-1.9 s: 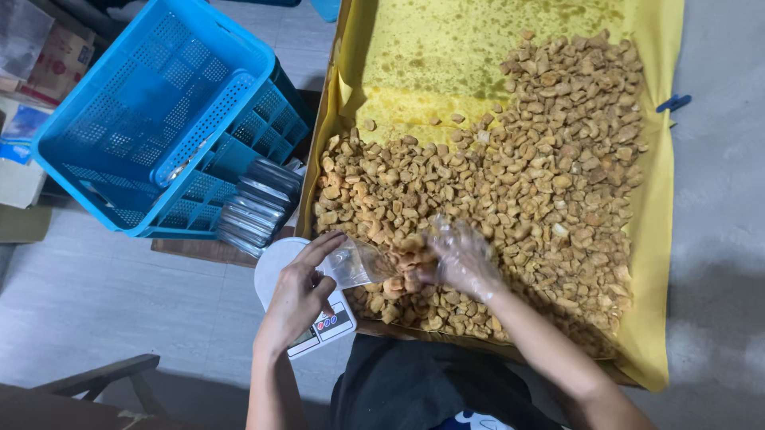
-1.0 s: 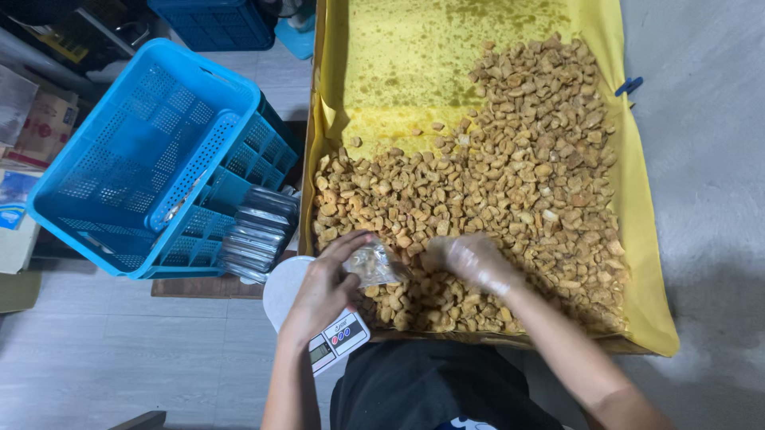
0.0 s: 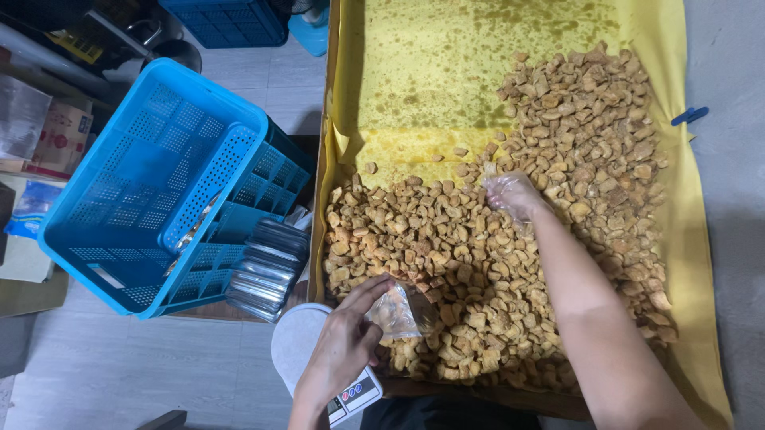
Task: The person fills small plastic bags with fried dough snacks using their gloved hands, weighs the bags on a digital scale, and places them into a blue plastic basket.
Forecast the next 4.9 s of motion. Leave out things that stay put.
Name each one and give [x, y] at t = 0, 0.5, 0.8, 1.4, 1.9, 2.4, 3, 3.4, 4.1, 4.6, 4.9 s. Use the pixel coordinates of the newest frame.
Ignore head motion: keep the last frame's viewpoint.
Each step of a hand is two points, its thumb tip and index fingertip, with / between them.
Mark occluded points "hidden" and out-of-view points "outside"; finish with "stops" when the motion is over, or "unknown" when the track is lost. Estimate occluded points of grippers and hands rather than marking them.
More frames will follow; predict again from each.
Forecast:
clear plastic zip bag: [400, 312] [378, 265] [373, 280] [368, 296] [375, 356] [318, 314] [369, 322] [392, 312] [472, 286] [468, 276] [422, 262]
handful of fried dough snacks: hidden hidden hidden hidden hidden hidden hidden [455, 289] [497, 274] hidden hidden
left hand: [373, 330]/[392, 281] [348, 297]/[349, 248] [343, 318]/[349, 266] [332, 335]/[340, 290] [337, 394]/[346, 344] [284, 352]/[286, 294] [346, 342]/[355, 294] [365, 331]/[383, 281] [462, 300]/[457, 244] [458, 294]/[448, 240] [414, 272]/[402, 216]
right hand: [485, 184]/[485, 191] [446, 171]/[441, 169] [386, 155]/[388, 147] [340, 200]/[348, 204] [399, 292]/[396, 275] [475, 286]/[479, 262] [431, 314]/[443, 285] [436, 302]/[438, 275] [532, 250]/[507, 226] [525, 234]/[508, 203] [452, 353]/[454, 305]

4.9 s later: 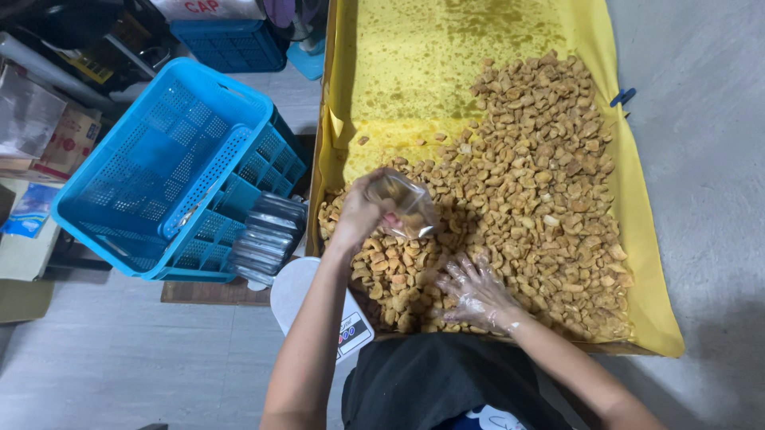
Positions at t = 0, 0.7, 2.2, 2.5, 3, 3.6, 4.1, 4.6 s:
clear plastic zip bag: [402, 205] [396, 207] [448, 223] [435, 228] [434, 227] [459, 216] [459, 217] [457, 226]
handful of fried dough snacks: hidden hidden hidden hidden [484, 243] [479, 178] [452, 208] hidden
left hand: [395, 210]/[384, 170] [382, 214]/[372, 175] [436, 231]/[437, 192] [422, 235]/[422, 196] [421, 239]/[423, 195] [456, 232]/[447, 188] [443, 224]/[449, 191] [435, 221]/[446, 187]
right hand: [432, 297]/[433, 254] [448, 286]/[435, 254] [497, 249]/[520, 223] [474, 276]/[501, 243] [476, 249]/[481, 233] [502, 144]/[488, 181] [486, 203]/[465, 177] [470, 206]/[457, 203]

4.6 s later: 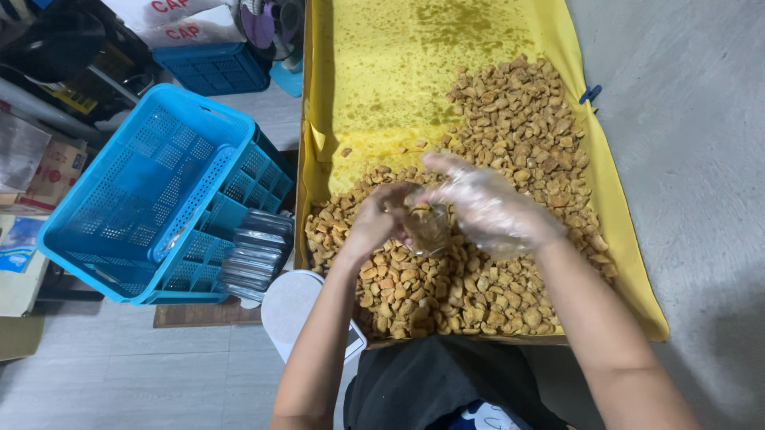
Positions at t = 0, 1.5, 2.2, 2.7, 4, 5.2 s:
clear plastic zip bag: [426, 225] [396, 225] [250, 275] [230, 310] [237, 284] [287, 143]
left hand: [404, 221]/[412, 188] [390, 232]/[399, 199] [237, 291]/[223, 257] [212, 317]/[192, 298] [215, 268]/[216, 263] [292, 166]/[179, 123]
right hand: [431, 203]/[420, 201] [404, 223]/[400, 198] [380, 233]/[362, 215] [362, 256]/[347, 240] [359, 265]/[344, 248] [355, 209]/[346, 162]

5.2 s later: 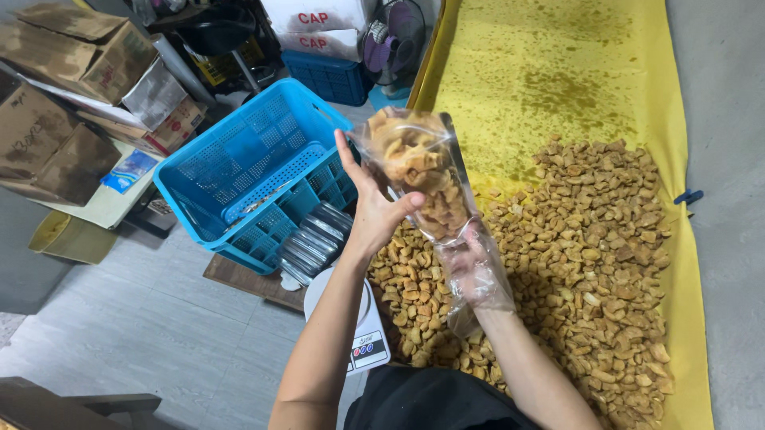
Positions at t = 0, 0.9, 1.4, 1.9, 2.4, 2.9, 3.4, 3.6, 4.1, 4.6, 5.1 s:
clear plastic zip bag: [416, 173] [416, 187] [418, 192] [349, 234] [329, 294] stops
left hand: [424, 195]/[338, 134] [433, 224]/[378, 171] [443, 237]/[392, 192] [374, 267]/[333, 242] [344, 317]/[305, 298] [312, 321]/[262, 306] [304, 276]/[304, 275] [305, 279]/[306, 276] [303, 282]/[305, 275] [313, 285]/[314, 279] [320, 293]/[315, 266]
right hand: [452, 247]/[454, 203] [471, 233]/[452, 216] [478, 243]/[463, 243] [472, 285]/[463, 284] [452, 276]/[463, 283] [453, 277]/[459, 296] [465, 281]/[450, 269] [447, 270]/[433, 267] [430, 269]/[426, 262] [392, 256]/[382, 248] [319, 269]/[307, 259]

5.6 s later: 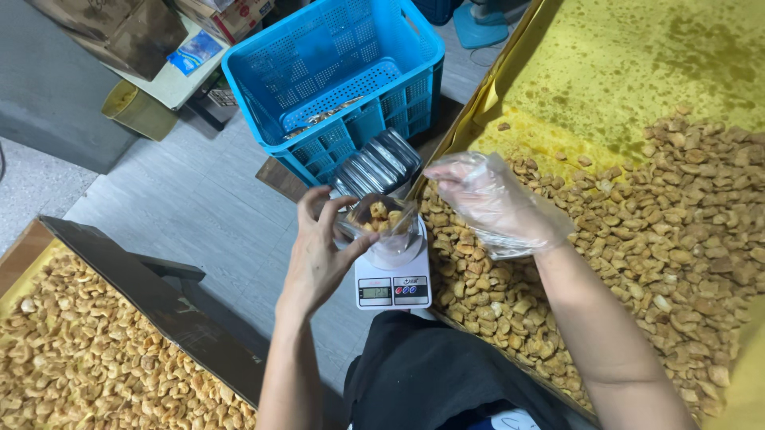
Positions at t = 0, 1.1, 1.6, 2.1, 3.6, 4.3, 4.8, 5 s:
clear plastic zip bag: [382, 223] [538, 133] [500, 158] [481, 159] [499, 166] [473, 295] [464, 284] [445, 286]
left hand: [373, 238]/[351, 202] [555, 118]/[558, 74] [529, 124]/[522, 114] [480, 104]/[476, 103] [525, 124]/[525, 114] [485, 234]/[468, 226] [467, 225]/[472, 205] [473, 222]/[467, 213]
right hand: [440, 192]/[429, 172] [553, 192]/[535, 181] [524, 191]/[503, 183] [514, 201]/[494, 189] [510, 231]/[483, 203] [494, 243]/[483, 224] [502, 222]/[502, 228] [481, 228]/[480, 222]

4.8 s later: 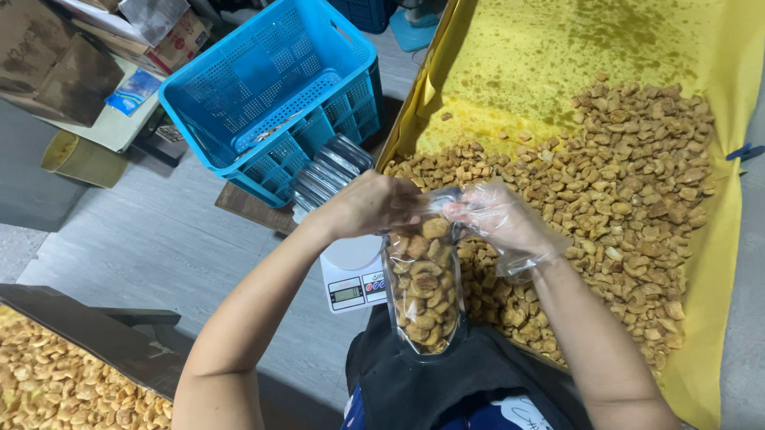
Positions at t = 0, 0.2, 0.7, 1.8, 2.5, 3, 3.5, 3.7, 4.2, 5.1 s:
clear plastic zip bag: [424, 277] [409, 283] [415, 285] [249, 99] [347, 137] [330, 124] [321, 107] stops
clear plastic zip bag: hidden hidden hidden hidden hidden hidden hidden [325, 233] [310, 228] [482, 188]
left hand: [415, 221]/[417, 202] [422, 217]/[416, 209] [367, 241]/[362, 233] [247, 71]/[243, 55] [340, 125]/[351, 107] [314, 113]/[316, 99] [316, 237]/[304, 227] [324, 224]/[330, 225] [310, 227]/[315, 226] [474, 232]/[477, 216]
right hand: [447, 212]/[450, 218] [431, 222]/[431, 217] [435, 227]/[430, 216] [265, 56]/[251, 50] [354, 116]/[355, 109] [366, 84]/[353, 76] [426, 145]/[428, 133] [462, 186]/[463, 177] [486, 217]/[483, 211] [488, 240]/[477, 240]

